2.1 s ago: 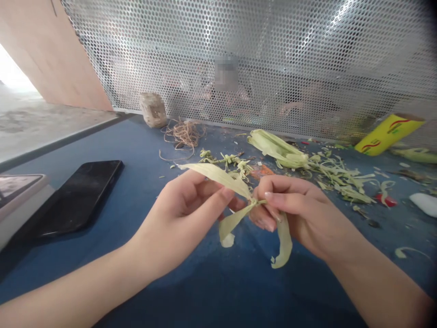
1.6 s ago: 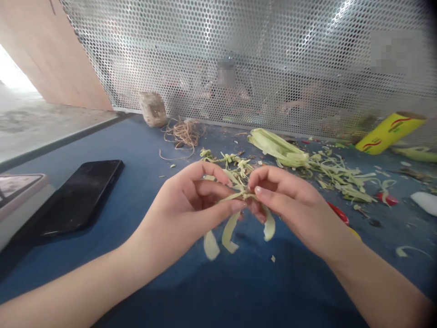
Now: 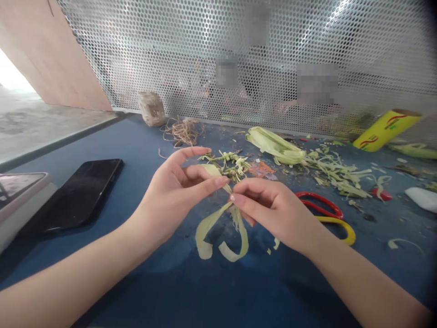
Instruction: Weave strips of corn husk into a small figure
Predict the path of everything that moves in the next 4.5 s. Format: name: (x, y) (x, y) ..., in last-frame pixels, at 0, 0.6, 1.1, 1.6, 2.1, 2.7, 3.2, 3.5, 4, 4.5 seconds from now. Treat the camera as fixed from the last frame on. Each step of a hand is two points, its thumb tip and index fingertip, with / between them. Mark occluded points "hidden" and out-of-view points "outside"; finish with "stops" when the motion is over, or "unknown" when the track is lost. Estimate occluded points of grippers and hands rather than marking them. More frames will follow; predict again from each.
pale green woven corn husk strips: (231, 198) (236, 195) (235, 195) (236, 191) (232, 185) (224, 179) (224, 175) (228, 173) (229, 181) (233, 178)
left hand: (227, 179)/(212, 153) (234, 195)/(221, 157) (230, 196)/(218, 168) (244, 198)/(242, 196) (234, 192)/(239, 186) (222, 184)/(227, 181) (227, 179)/(229, 178) (229, 181)/(231, 179) (235, 189)/(231, 183) (240, 192)/(232, 188)
right hand: (232, 198)/(234, 211) (241, 185)/(234, 199) (238, 198)/(242, 202) (243, 194)/(230, 179) (255, 179)/(249, 163) (238, 199)/(231, 187) (238, 193)/(236, 160) (235, 187)/(238, 156) (236, 188)/(229, 174) (247, 179)/(232, 166)

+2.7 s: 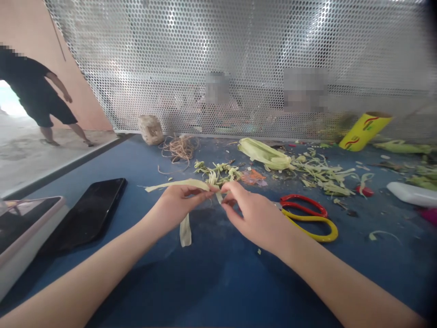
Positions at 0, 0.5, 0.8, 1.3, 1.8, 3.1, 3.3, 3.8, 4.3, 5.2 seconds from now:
pale green woven corn husk strips: (215, 190) (215, 186) (218, 185) (219, 191) (222, 188) (219, 185) (216, 198) (215, 193) (216, 194) (223, 196)
left hand: (214, 194)/(218, 191) (217, 189)/(220, 188) (219, 191)/(222, 189) (224, 198)/(221, 192) (228, 200)/(222, 197) (221, 192)/(230, 191) (220, 192)/(224, 196) (219, 195)/(223, 190) (225, 203)/(228, 198) (216, 197)/(218, 192)
right hand: (229, 206)/(222, 196) (228, 201)/(223, 172) (224, 195)/(226, 169) (227, 197)/(220, 185) (234, 189)/(221, 178) (241, 187)/(225, 169) (222, 214)/(207, 214) (225, 197)/(219, 195) (226, 195)/(221, 196) (231, 193)/(241, 217)

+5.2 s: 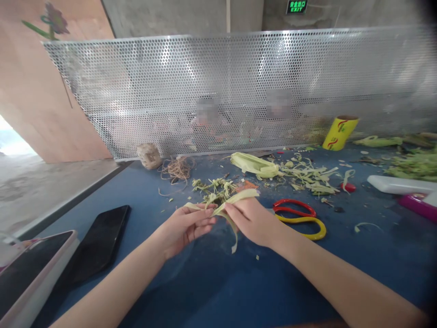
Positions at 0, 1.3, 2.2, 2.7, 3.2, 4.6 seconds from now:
pale green woven corn husk strips: (218, 210) (213, 213) (219, 214) (217, 214) (216, 220) (221, 231)
left hand: (214, 211)/(215, 207) (222, 220)/(222, 219) (228, 225)/(222, 223) (224, 220)/(219, 225) (223, 228)/(217, 235) (227, 230)/(225, 238)
right hand: (224, 207)/(236, 226) (220, 216)/(218, 220) (218, 214)/(223, 212) (221, 213)/(223, 212) (227, 220)/(219, 216) (227, 230)/(209, 224)

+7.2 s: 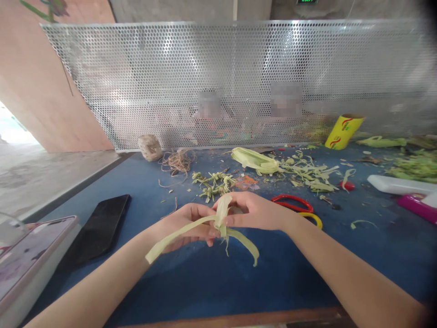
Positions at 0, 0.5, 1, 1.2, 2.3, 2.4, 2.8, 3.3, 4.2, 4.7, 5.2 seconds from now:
pale green woven corn husk strips: (221, 221) (219, 210) (239, 174) (242, 173) (216, 204) (212, 202) (212, 202) (210, 203) (210, 203) (213, 208) (218, 204)
left hand: (222, 238)/(223, 229) (220, 221)/(212, 203) (214, 218)/(207, 205) (208, 220)/(207, 203) (220, 207)/(217, 202) (220, 209)/(219, 198) (217, 207)/(220, 204) (215, 202)/(214, 207) (217, 216)/(213, 198) (224, 228)/(212, 192) (220, 224)/(203, 185)
right hand: (222, 227)/(215, 219) (215, 231)/(209, 217) (235, 182)/(234, 181) (240, 173)/(239, 175) (213, 215)/(214, 210) (216, 211)/(214, 200) (219, 208)/(221, 213) (232, 190)/(231, 184) (217, 213)/(215, 196) (210, 219)/(216, 220) (213, 209)/(219, 214)

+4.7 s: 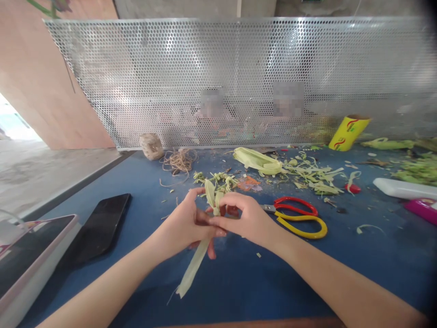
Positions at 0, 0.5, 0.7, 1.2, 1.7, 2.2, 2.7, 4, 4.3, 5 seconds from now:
pale green woven corn husk strips: (215, 210) (221, 205) (225, 198) (219, 206) (214, 206) (209, 202) (212, 201) (221, 199) (220, 200) (219, 205)
left hand: (226, 231)/(214, 193) (223, 226)/(205, 186) (227, 224)/(212, 192) (221, 215)/(199, 199) (219, 212)/(201, 177) (213, 201)/(199, 174) (213, 196)/(187, 165) (221, 216)/(203, 202) (225, 213)/(220, 195) (226, 214)/(227, 216)
right hand: (212, 221)/(219, 222) (215, 211)/(221, 217) (220, 202)/(223, 202) (219, 203)/(221, 204) (221, 210)/(219, 192) (227, 210)/(229, 196) (216, 217)/(210, 206) (222, 197)/(222, 201) stops

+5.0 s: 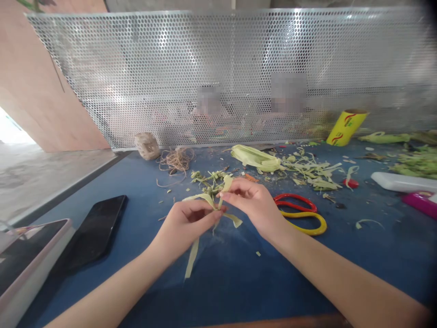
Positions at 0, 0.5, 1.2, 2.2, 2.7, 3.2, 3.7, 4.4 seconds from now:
left hand: (224, 214)/(225, 216) (215, 208)/(215, 212) (217, 208)/(210, 223) (221, 208)/(219, 217) (216, 202)/(217, 209) (211, 197)/(209, 217) (214, 203)/(216, 194) (217, 209)/(218, 201)
right hand: (220, 194)/(222, 201) (212, 212)/(214, 204) (217, 207)/(217, 208) (218, 203)/(217, 209) (218, 199)/(220, 201) (210, 225)/(208, 218) (220, 211)/(220, 210) (220, 208)/(225, 213)

